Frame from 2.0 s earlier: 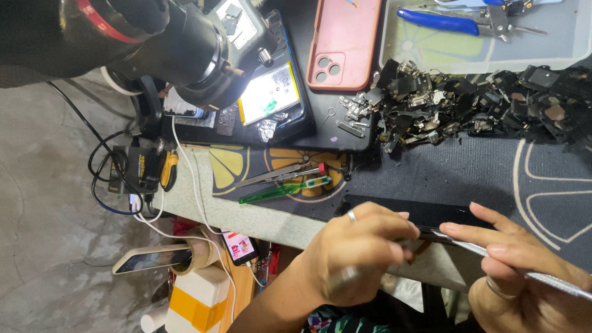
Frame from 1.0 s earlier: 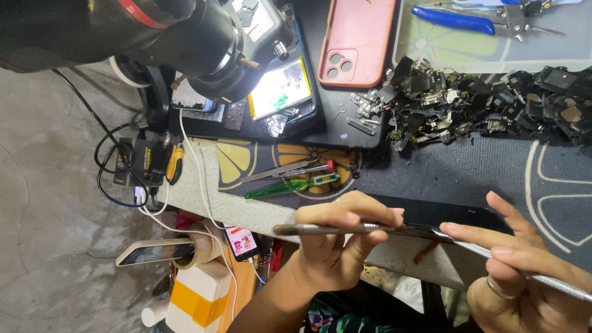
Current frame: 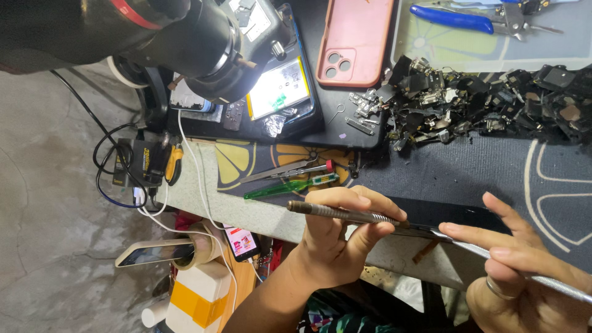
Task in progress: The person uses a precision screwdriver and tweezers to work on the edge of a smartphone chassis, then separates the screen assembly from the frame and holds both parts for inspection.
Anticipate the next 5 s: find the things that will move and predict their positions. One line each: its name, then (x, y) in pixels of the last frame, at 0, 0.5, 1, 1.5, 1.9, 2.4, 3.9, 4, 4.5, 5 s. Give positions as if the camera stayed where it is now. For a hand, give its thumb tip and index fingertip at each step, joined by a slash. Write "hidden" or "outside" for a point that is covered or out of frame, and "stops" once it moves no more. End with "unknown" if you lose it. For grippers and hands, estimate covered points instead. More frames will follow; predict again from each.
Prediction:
ribbed metal precision tool with brass tip: (348, 215) (356, 255) (356, 266) (305, 237) (312, 237) (317, 215) (332, 222) (322, 215) (330, 226) (338, 237)
slim silver precision tool: (513, 265) (513, 265) (507, 267) (499, 262) (495, 259) (495, 259) (493, 260) (495, 260) (498, 263) (496, 272)
left hand: (388, 229)/(361, 202) (396, 247)/(373, 245) (398, 256)/(364, 260) (343, 238)/(309, 223) (354, 237)/(321, 223) (349, 223)/(315, 208) (361, 227)/(328, 215) (351, 223)/(320, 210) (371, 234)/(335, 216) (379, 241)/(343, 227)
right hand: (488, 264)/(496, 241) (487, 267)/(484, 239) (479, 261)/(495, 248) (476, 252)/(491, 247) (494, 273)/(496, 251) (496, 272)/(498, 253) (486, 270)/(494, 258) (486, 268)/(494, 257) (482, 267)/(499, 257) (467, 267)/(496, 258)

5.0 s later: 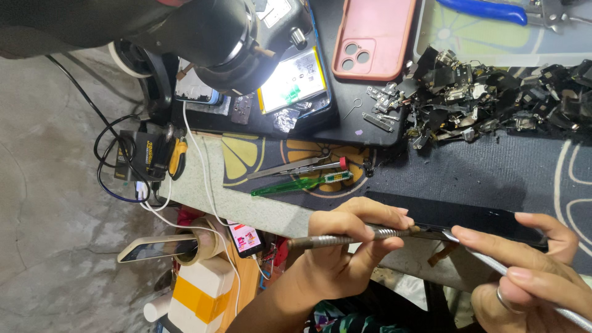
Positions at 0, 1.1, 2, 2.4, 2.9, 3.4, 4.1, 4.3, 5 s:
ribbed metal precision tool with brass tip: (355, 237) (366, 261) (365, 255) (367, 254) (335, 240) (318, 252) (322, 224) (335, 226) (299, 247)
slim silver precision tool: (516, 276) (511, 281) (489, 237) (514, 260) (514, 289) (506, 285) (506, 284) (505, 284) (502, 278)
black smartphone: (454, 219) (448, 219) (443, 211) (450, 214) (451, 217) (445, 218) (447, 216) (446, 217) (442, 215)
left hand: (398, 243)/(361, 227) (406, 253)/(370, 259) (405, 252)/(373, 252) (407, 249)/(380, 250) (376, 244)/(341, 230) (358, 244)/(328, 240) (356, 229)/(324, 216) (369, 232)/(337, 219) (336, 241)/(304, 236)
right hand: (483, 270)/(518, 263) (493, 276)/(508, 260) (460, 226)/(464, 206) (469, 253)/(473, 238) (454, 269)/(459, 246) (447, 267)/(453, 239) (450, 262)/(460, 238) (449, 261)/(459, 243) (451, 257)/(467, 240)

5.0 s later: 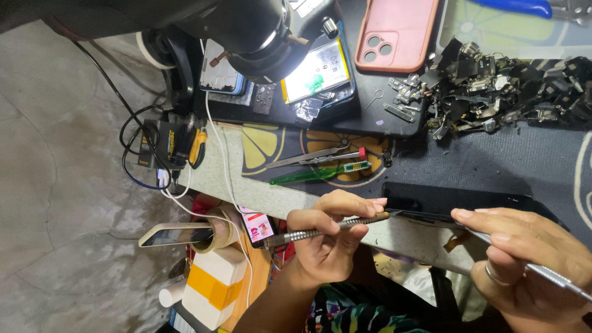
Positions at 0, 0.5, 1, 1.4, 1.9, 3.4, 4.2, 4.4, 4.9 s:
ribbed metal precision tool with brass tip: (327, 229) (324, 226) (326, 229) (327, 219) (336, 216) (339, 256) (377, 210) (382, 222) (380, 229)
slim silver precision tool: (527, 265) (525, 265) (528, 266) (528, 266) (526, 266) (531, 258) (557, 244) (550, 252) (541, 256)
black smartphone: (470, 202) (467, 202) (470, 203) (470, 203) (467, 203) (469, 199) (496, 192) (493, 193) (487, 194)
left hand: (363, 225)/(332, 219) (361, 224)/(331, 215) (364, 225)/(330, 218) (360, 219)/(328, 209) (366, 218)/(339, 208) (368, 244)/(360, 243) (420, 214)/(389, 189) (423, 228)/(395, 205) (423, 228)/(397, 207)
right hand: (474, 245)/(494, 227) (468, 250)/(494, 224) (472, 245)/(495, 227) (470, 251)/(496, 227) (470, 248)/(494, 225) (475, 239)/(507, 221) (494, 230)/(516, 212) (485, 245)/(512, 217) (483, 243)/(508, 219)

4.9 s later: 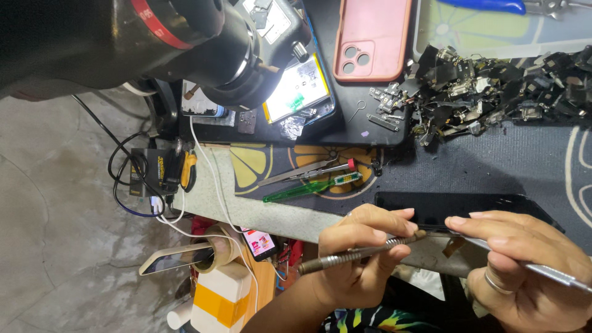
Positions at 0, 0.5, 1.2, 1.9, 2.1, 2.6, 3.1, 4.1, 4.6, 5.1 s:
ribbed metal precision tool with brass tip: (363, 253) (362, 251) (373, 284) (371, 282) (362, 263) (320, 250) (318, 231) (328, 223) (314, 226) (309, 244)
slim silver precision tool: (524, 264) (523, 262) (514, 256) (506, 285) (504, 275) (504, 267) (501, 266) (504, 260) stops
black smartphone: (465, 207) (465, 206) (460, 208) (456, 213) (456, 213) (455, 212) (453, 212) (459, 210) (453, 210) (454, 210)
left hand: (406, 248)/(376, 231) (405, 245)/(381, 230) (408, 269)/(382, 280) (408, 263)/(382, 273) (392, 255)/(366, 263) (358, 243)/(329, 239) (354, 234)/(323, 223) (351, 227)/(324, 217) (336, 229)/(313, 220) (342, 242)/(310, 233)
right hand: (470, 252)/(489, 229) (470, 252)/(492, 227) (471, 251)/(481, 230) (442, 267)/(460, 241) (445, 259)/(461, 230) (448, 247)/(456, 228) (445, 250)/(460, 225) (454, 246)/(465, 226) (448, 239)/(466, 220) (454, 240)/(459, 226)

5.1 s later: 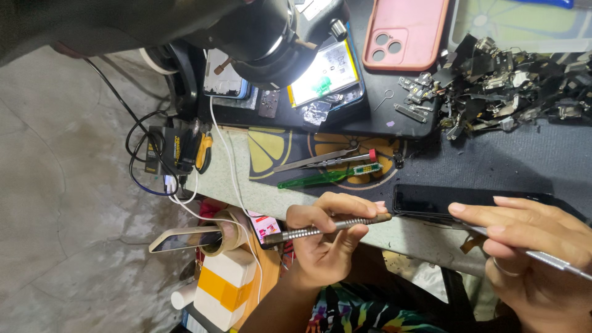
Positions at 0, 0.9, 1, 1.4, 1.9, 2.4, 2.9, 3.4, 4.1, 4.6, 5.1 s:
ribbed metal precision tool with brass tip: (327, 228) (334, 242) (335, 242) (357, 245) (368, 264) (370, 263) (361, 242) (329, 213) (324, 196) (331, 193) (342, 195)
slim silver precision tool: (531, 253) (532, 255) (532, 254) (529, 256) (533, 255) (507, 241) (499, 241) (501, 250) (506, 251) stops
black smartphone: (486, 202) (486, 202) (485, 201) (484, 203) (486, 204) (478, 207) (481, 207) (476, 203) (471, 194) (475, 196) (476, 197)
left hand: (362, 228)/(329, 217) (364, 242)/(333, 235) (365, 243)/(334, 233) (397, 243)/(363, 237) (409, 247)/(382, 259) (403, 250)/(374, 261) (395, 231)/(367, 234) (362, 213)/(330, 202) (358, 199)/(330, 187) (361, 198)/(333, 186) (368, 201)/(340, 189)
right hand: (479, 233)/(487, 219) (479, 240)/(496, 220) (479, 240)/(493, 222) (476, 240)/(490, 221) (477, 231)/(491, 220) (453, 224)/(455, 223) (443, 223)/(457, 213) (447, 225)/(461, 213) (456, 231)/(468, 210) stops

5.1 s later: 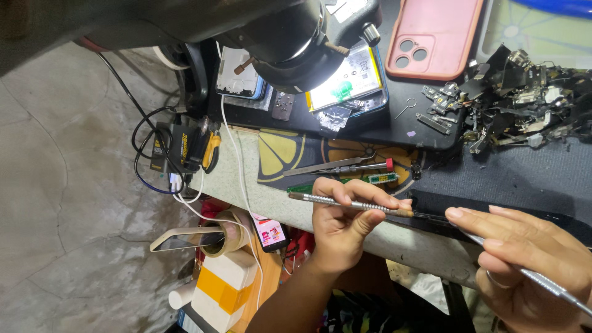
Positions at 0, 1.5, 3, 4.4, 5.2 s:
ribbed metal precision tool with brass tip: (352, 204) (364, 209) (363, 229) (405, 258) (381, 209)
slim silver precision tool: (527, 273) (529, 262) (532, 254) (576, 256) (579, 253)
black smartphone: (495, 215) (494, 212) (505, 217) (556, 230) (553, 225)
left hand: (379, 211)/(350, 197) (385, 215)/(354, 202) (403, 229)/(381, 234) (448, 251)/(415, 246) (400, 213)/(378, 198)
right hand: (472, 250)/(487, 227) (476, 238)/(489, 220) (475, 233)/(490, 228) (509, 231)/(511, 233) (547, 237)/(560, 240)

